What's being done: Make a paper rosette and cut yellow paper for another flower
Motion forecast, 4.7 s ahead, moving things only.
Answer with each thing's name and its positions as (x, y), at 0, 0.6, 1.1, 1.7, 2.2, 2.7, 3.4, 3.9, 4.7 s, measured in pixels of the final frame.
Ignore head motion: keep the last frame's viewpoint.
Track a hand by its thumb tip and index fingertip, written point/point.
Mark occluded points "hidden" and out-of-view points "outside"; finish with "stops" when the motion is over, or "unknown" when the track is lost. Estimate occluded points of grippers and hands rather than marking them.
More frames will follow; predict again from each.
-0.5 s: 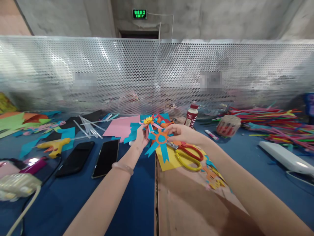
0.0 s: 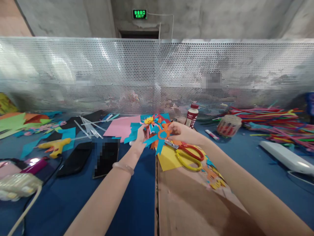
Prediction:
blue and orange paper rosette: (162, 135) (163, 132) (163, 132) (181, 124) (203, 126) (199, 132) (195, 137) (201, 140) (201, 140)
red and yellow scissors: (184, 153) (184, 153) (184, 153) (184, 153) (184, 153) (184, 153) (184, 153) (187, 154) (167, 154)
right hand: (168, 139)/(169, 132) (167, 137)/(163, 116) (168, 138)/(162, 119) (184, 128)/(183, 121) (207, 120)/(207, 119) (202, 127)/(201, 125) (209, 149)/(197, 142) (201, 161)/(195, 149) unknown

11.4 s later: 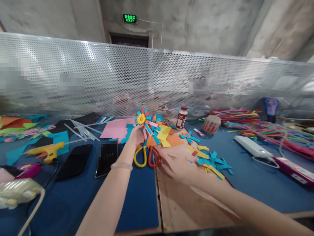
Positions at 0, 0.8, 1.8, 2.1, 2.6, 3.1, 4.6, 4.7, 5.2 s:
yellow-centered paper rosette: (142, 119) (148, 122) (150, 123) (150, 123) (148, 125) (146, 127) (150, 123) (151, 123) (160, 125)
blue and orange paper rosette: (189, 138) (189, 138) (175, 120) (173, 116) (166, 122) (157, 126) (167, 123) (170, 122) (167, 125)
left hand: (144, 125)/(145, 124) (150, 129)/(152, 126) (148, 128)/(153, 127) (145, 122)/(153, 123) unknown
right hand: (166, 163)/(161, 150) (170, 137)/(168, 130) unknown

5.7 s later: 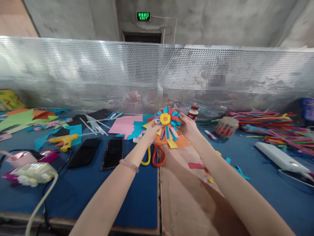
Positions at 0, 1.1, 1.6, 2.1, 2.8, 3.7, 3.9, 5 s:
yellow-centered paper rosette: (165, 119) hidden hidden (196, 134) (195, 134) (202, 135) stops
blue and orange paper rosette: (173, 119) hidden hidden (200, 135) hidden hidden hidden hidden
pile of colorful paper scraps: (216, 170) (216, 170) (216, 170) (216, 170) (216, 170) (224, 175) (224, 172) (232, 178)
left hand: (164, 126)/(163, 121) (162, 127)/(162, 123) (162, 128)/(164, 125) (162, 129)/(164, 126) (163, 129)/(165, 127) (164, 129)/(166, 127) (164, 129)/(166, 127) (221, 204)/(209, 155)

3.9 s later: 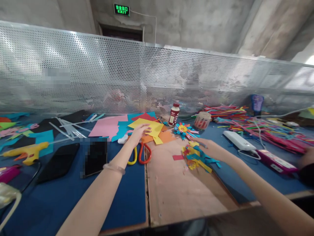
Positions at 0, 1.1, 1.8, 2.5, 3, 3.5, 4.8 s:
pile of colorful paper scraps: (198, 158) (201, 162) (195, 166) hidden hidden (182, 158) (181, 163)
left hand: (149, 127)/(151, 125) (199, 186)/(189, 147) (197, 184)/(188, 144) (200, 164)/(183, 141) (194, 153)/(182, 140) unknown
right hand: (198, 146)/(188, 140) (206, 161)/(206, 148) (199, 187)/(192, 149) (177, 163)/(175, 143) unknown

